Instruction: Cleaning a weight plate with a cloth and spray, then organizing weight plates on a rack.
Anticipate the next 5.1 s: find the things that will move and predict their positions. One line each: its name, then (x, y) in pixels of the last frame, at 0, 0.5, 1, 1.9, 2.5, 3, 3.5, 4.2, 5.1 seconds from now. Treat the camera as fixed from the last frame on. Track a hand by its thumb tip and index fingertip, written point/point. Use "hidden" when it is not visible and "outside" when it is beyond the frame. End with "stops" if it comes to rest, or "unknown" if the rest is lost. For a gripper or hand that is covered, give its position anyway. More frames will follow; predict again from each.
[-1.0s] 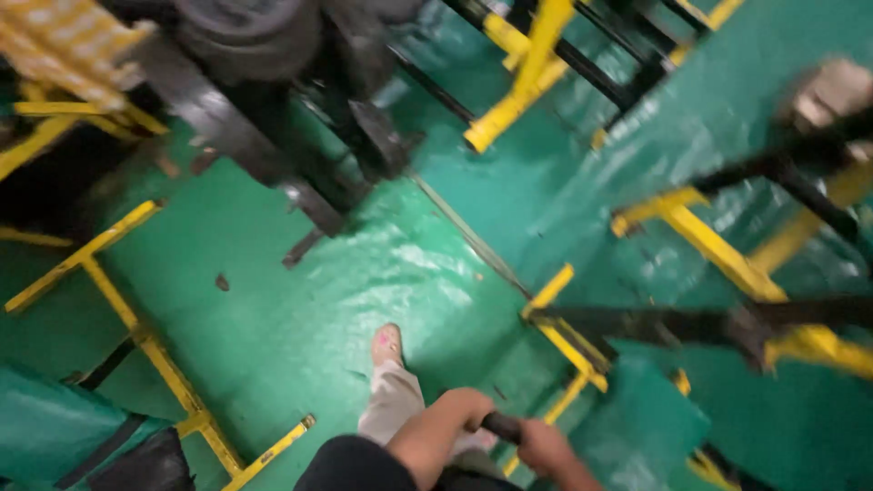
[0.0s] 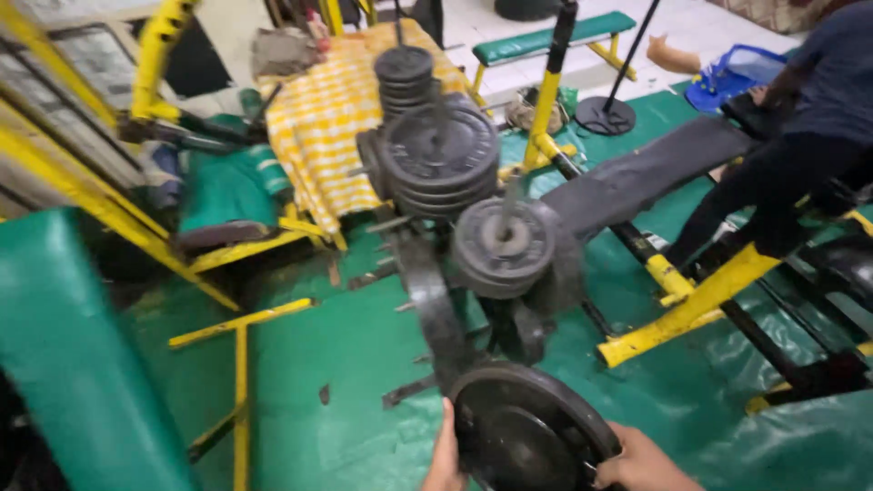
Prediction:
large black weight plate: (528, 439) (586, 397) (608, 367) (409, 210) (315, 151) (289, 142) (273, 167) (271, 170) (283, 188)
left hand: (443, 402)/(477, 397) (525, 346)/(534, 360) (577, 326)/(550, 338) (372, 206)/(353, 231) (282, 123)/(282, 158) (250, 113)/(250, 149) (222, 166)/(231, 204) (225, 170)/(240, 205) (237, 200)/(256, 232)
right hand: (601, 485)/(567, 439) (650, 408)/(643, 395) (673, 373)/(657, 378) (429, 159)/(409, 171) (320, 97)/(302, 111) (284, 84)/(270, 105) (260, 103)/(253, 122) (254, 116)/(259, 129) (261, 141)/(273, 149)

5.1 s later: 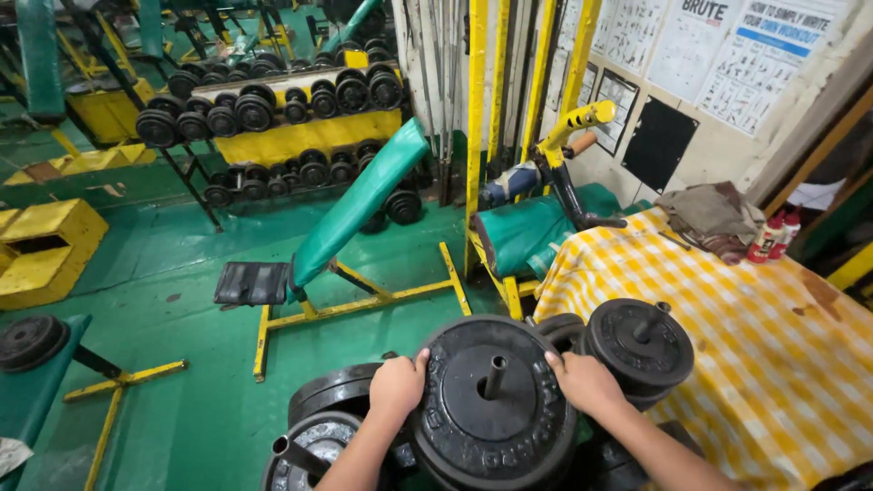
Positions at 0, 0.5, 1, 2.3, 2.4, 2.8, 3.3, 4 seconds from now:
large black weight plate: (491, 393) (493, 394) (504, 390) hidden hidden hidden (458, 417) (458, 417)
left hand: (425, 349)/(409, 377) (426, 352)/(409, 380) (447, 440)/(419, 393) outside outside outside outside outside/(267, 484)
right hand: (549, 352)/(565, 368) (553, 356)/(568, 371) (569, 375)/(598, 358) outside outside outside outside outside

